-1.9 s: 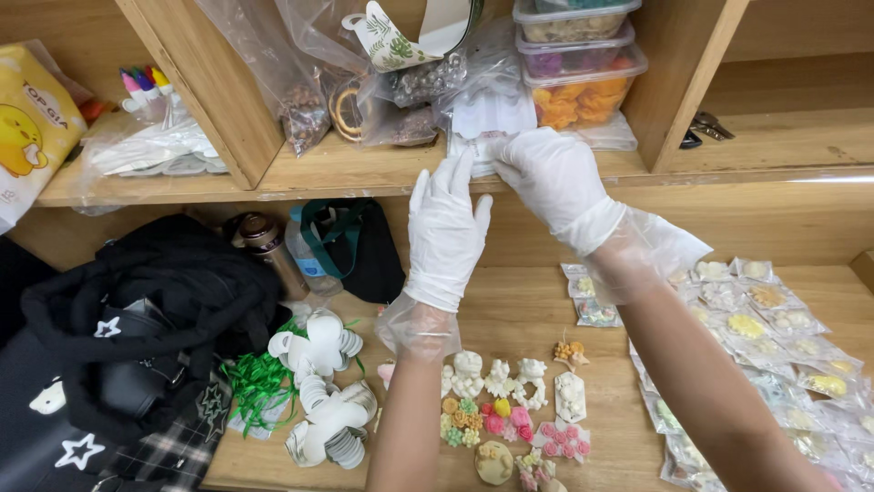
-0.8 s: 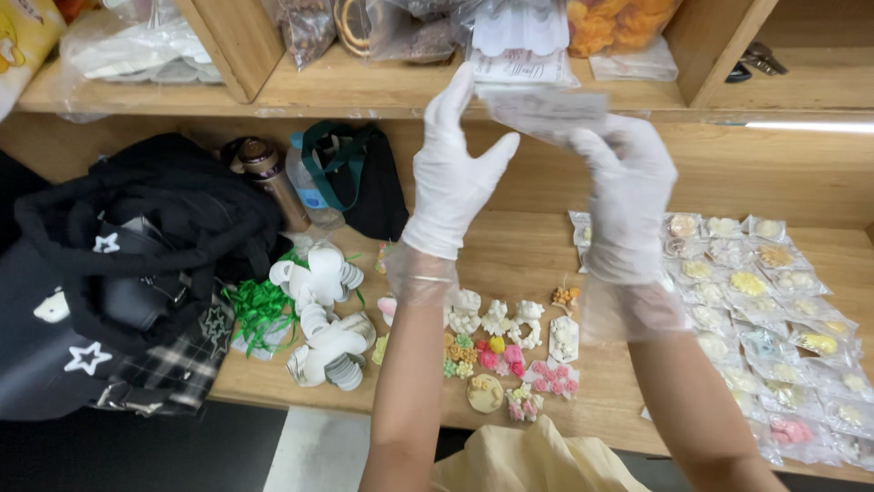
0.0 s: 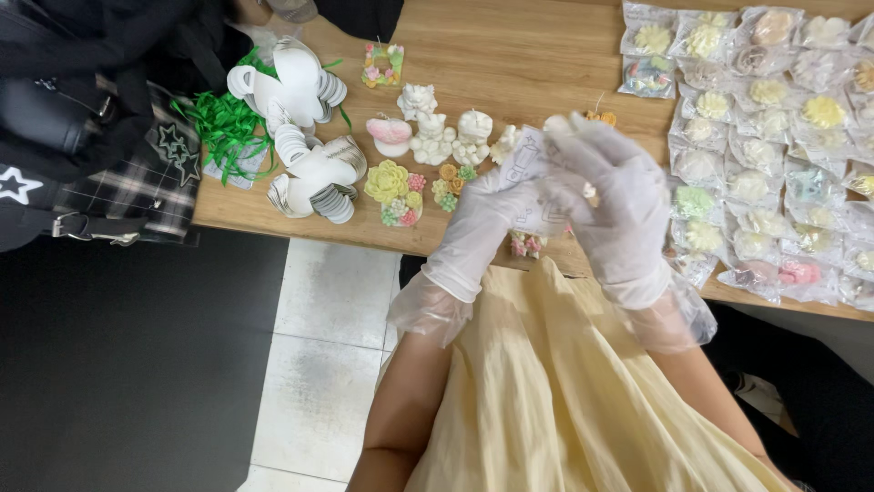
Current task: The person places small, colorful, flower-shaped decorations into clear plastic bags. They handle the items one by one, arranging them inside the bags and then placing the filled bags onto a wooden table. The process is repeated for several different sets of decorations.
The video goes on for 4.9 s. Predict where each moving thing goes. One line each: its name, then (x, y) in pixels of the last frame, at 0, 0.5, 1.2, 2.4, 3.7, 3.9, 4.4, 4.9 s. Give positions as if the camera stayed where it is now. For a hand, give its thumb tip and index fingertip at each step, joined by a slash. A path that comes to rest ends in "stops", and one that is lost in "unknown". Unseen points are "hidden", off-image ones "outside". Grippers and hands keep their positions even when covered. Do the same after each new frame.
clear plastic bag with printed white panel: (537, 180) (546, 231) (532, 219) (543, 211) (421, 191) (421, 195) (413, 197) (380, 121)
square green flower-frame decoration: (382, 63) (382, 63) (382, 63) (382, 63) (382, 63) (377, 57) (376, 60) (467, 98)
left hand: (542, 182)/(549, 174) (545, 238)/(560, 209) (507, 186)/(501, 184) (550, 231)/(545, 202) (396, 197)/(395, 206) (399, 203)/(399, 211) (390, 201)/(390, 208) (376, 120)/(377, 128)
right hand: (555, 183)/(567, 134) (576, 199)/(576, 202) (593, 170)/(605, 166) (555, 228)/(547, 215) (390, 70)/(395, 10) (385, 84)/(384, 24) (385, 82)/(370, 25) (457, 140)/(454, 39)

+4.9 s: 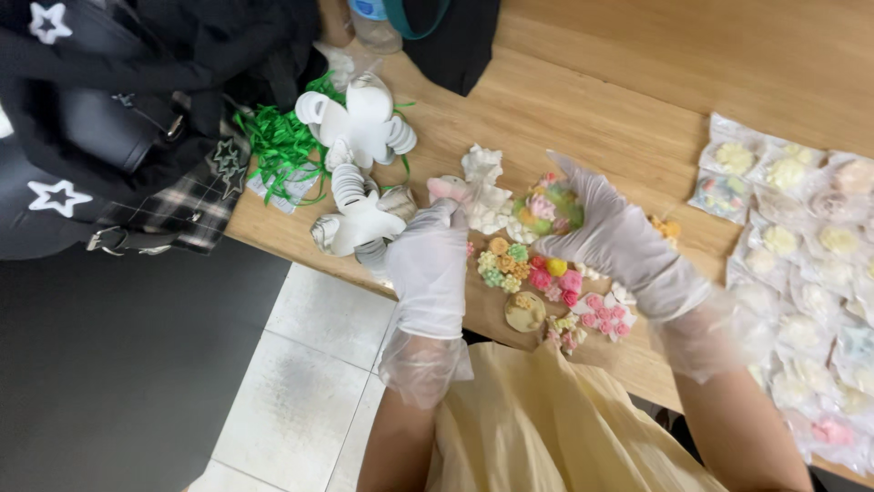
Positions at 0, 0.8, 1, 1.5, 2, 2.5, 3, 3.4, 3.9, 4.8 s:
clear plastic bag with printed white panel: (457, 212) (613, 246) (608, 242) (621, 250) (616, 267) (616, 279) (603, 270) (624, 259) (681, 243) (658, 230)
square green flower-frame decoration: (552, 206) (680, 275) (678, 269) (685, 273) (679, 275) (693, 286) (647, 292) (647, 292) (694, 288) (696, 295)
left hand: (455, 211)/(453, 217) (634, 272)/(635, 267) (650, 283)/(649, 279) (661, 311)/(653, 303) (664, 313)/(646, 302) (668, 317)/(653, 309) (651, 306)/(640, 296) (664, 324)/(651, 312) (693, 329)/(688, 324) (642, 283)/(614, 236)
right hand: (535, 251)/(555, 149) (638, 293)/(768, 249) (644, 283)/(764, 238) (638, 293)/(771, 255) (643, 301)/(751, 253) (681, 313)/(736, 264) (708, 309)/(692, 312) (707, 329)/(692, 307) (740, 350)/(733, 283) (738, 354)/(739, 283)

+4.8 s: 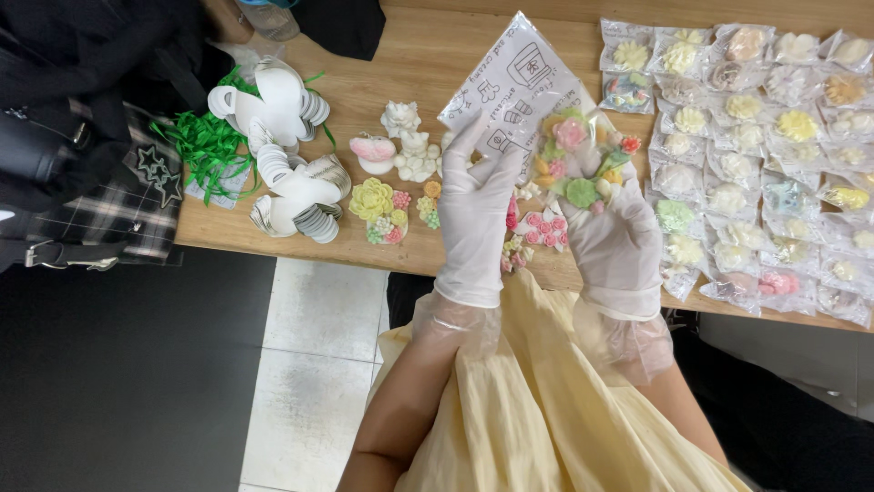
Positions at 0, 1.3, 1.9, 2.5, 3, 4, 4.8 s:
clear plastic bag with printed white panel: (519, 98) (495, 123) (504, 119) (530, 138) (528, 188) (539, 184) (555, 169)
square green flower-frame decoration: (584, 160) (551, 156) (561, 149) (564, 156) (539, 195) (564, 189) (566, 192)
left hand: (517, 152)/(487, 117) (512, 169)/(493, 138) (533, 172)/(510, 136) (540, 170)/(509, 142) (520, 173)/(508, 184) (543, 195)/(531, 201) (541, 187)/(540, 183)
right hand: (608, 189)/(605, 130) (562, 191)/(557, 169) (592, 174)/(577, 163) (556, 189)/(550, 160) (527, 216)/(529, 198) (552, 204)/(568, 205) (573, 182)/(572, 169)

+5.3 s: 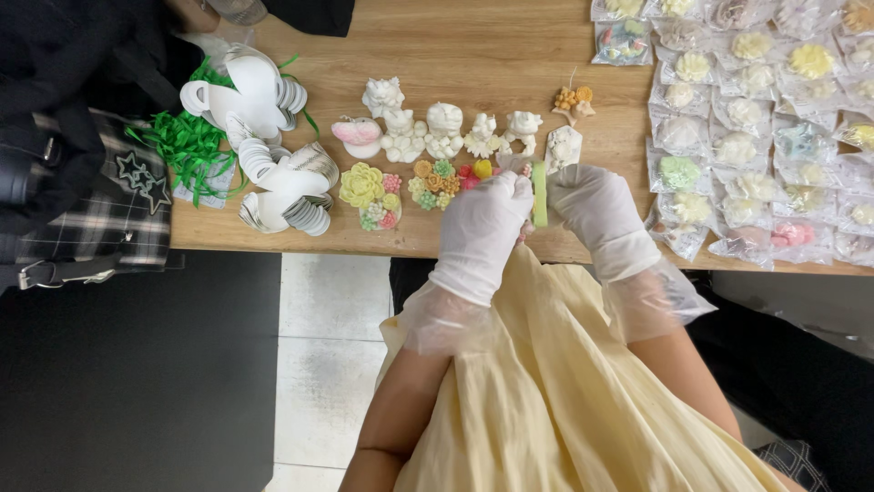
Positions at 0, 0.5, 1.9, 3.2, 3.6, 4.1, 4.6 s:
clear plastic bag with printed white panel: (530, 178) (537, 186) (530, 191) (531, 181) (527, 175) (546, 167) (544, 173)
square green flower-frame decoration: (538, 194) (546, 200) (530, 200) (526, 181) (522, 175) (551, 165) (552, 179)
left hand: (529, 180)/(522, 202) (523, 198)/(514, 216) (514, 190)/(510, 200) (544, 193)/(526, 188) (537, 189)/(517, 189) (544, 179)/(538, 172) (553, 151)/(543, 147)
right hand: (547, 187)/(546, 198) (548, 187)/(563, 198) (542, 200)/(538, 201) (536, 190)/(541, 192) (543, 189)/(541, 190) (566, 160)/(545, 167) (574, 160)/(544, 162)

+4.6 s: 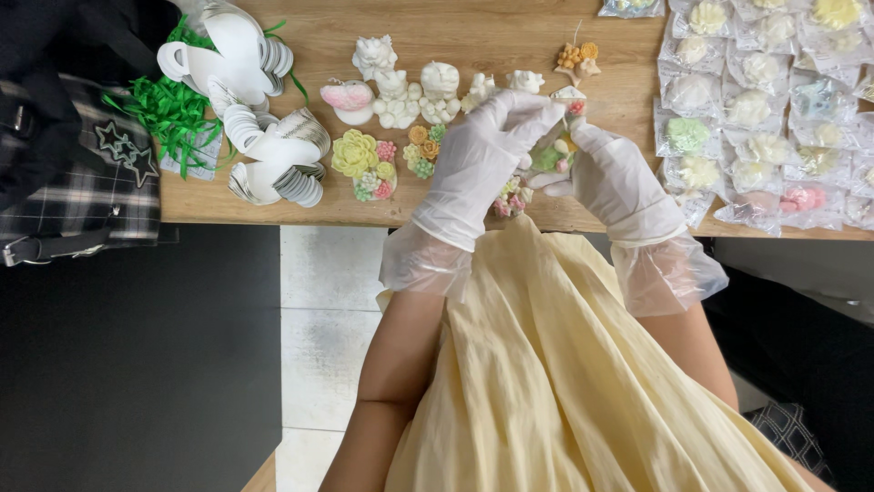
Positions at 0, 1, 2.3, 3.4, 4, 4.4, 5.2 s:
clear plastic bag with printed white panel: (549, 137) (555, 136) (536, 85) (534, 90) (527, 97) (516, 104) (506, 112)
square green flower-frame decoration: (557, 144) (558, 145) (563, 99) (563, 108) (561, 105) (549, 108) (540, 113)
left hand: (560, 111)/(548, 108) (545, 142)/(520, 147) (567, 161)/(570, 139) (497, 132)/(442, 87) (501, 121)/(501, 105) (483, 120)/(486, 103) (460, 120)/(470, 113)
right hand: (581, 122)/(549, 125) (573, 124)/(550, 139) (570, 145)/(573, 102) (571, 149)/(573, 99) (582, 132)/(580, 124) (585, 130)/(577, 114) (574, 132)/(562, 105)

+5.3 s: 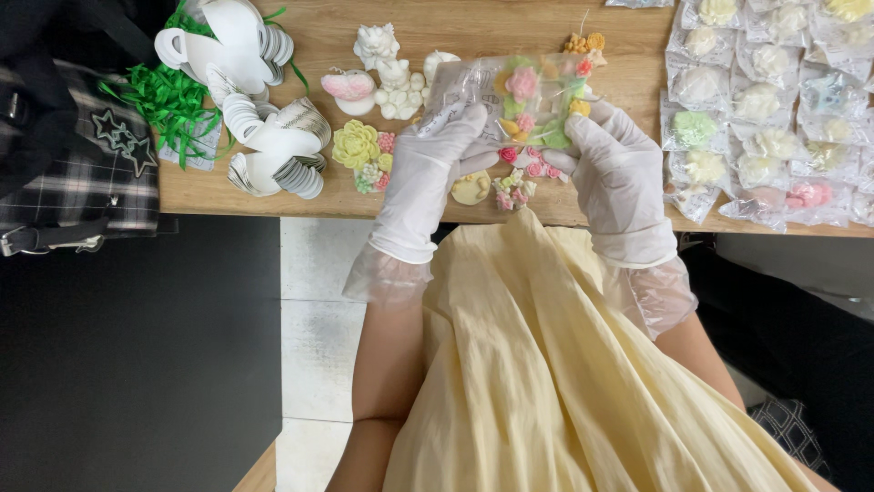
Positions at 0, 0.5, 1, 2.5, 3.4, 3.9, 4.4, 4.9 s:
clear plastic bag with printed white panel: (508, 102) (522, 82) (520, 95) (549, 51) (536, 65) (536, 95) (538, 113) (527, 134)
square green flower-frame decoration: (544, 104) (555, 89) (539, 102) (576, 68) (558, 81) (555, 101) (556, 109) (549, 129)
left hand: (475, 115)/(480, 106) (530, 137)/(511, 92) (524, 152)/(516, 106) (562, 135)/(556, 139) (556, 157)/(554, 154) (579, 165)/(584, 158) (565, 169)/(577, 197) (503, 121)/(507, 104)
right hand: (578, 119)/(567, 96) (584, 125)/(571, 112) (585, 119)/(571, 92) (593, 119)/(598, 87) (588, 120)/(575, 91) (609, 103)/(577, 142) (596, 109)/(589, 99) (599, 114)/(584, 103)

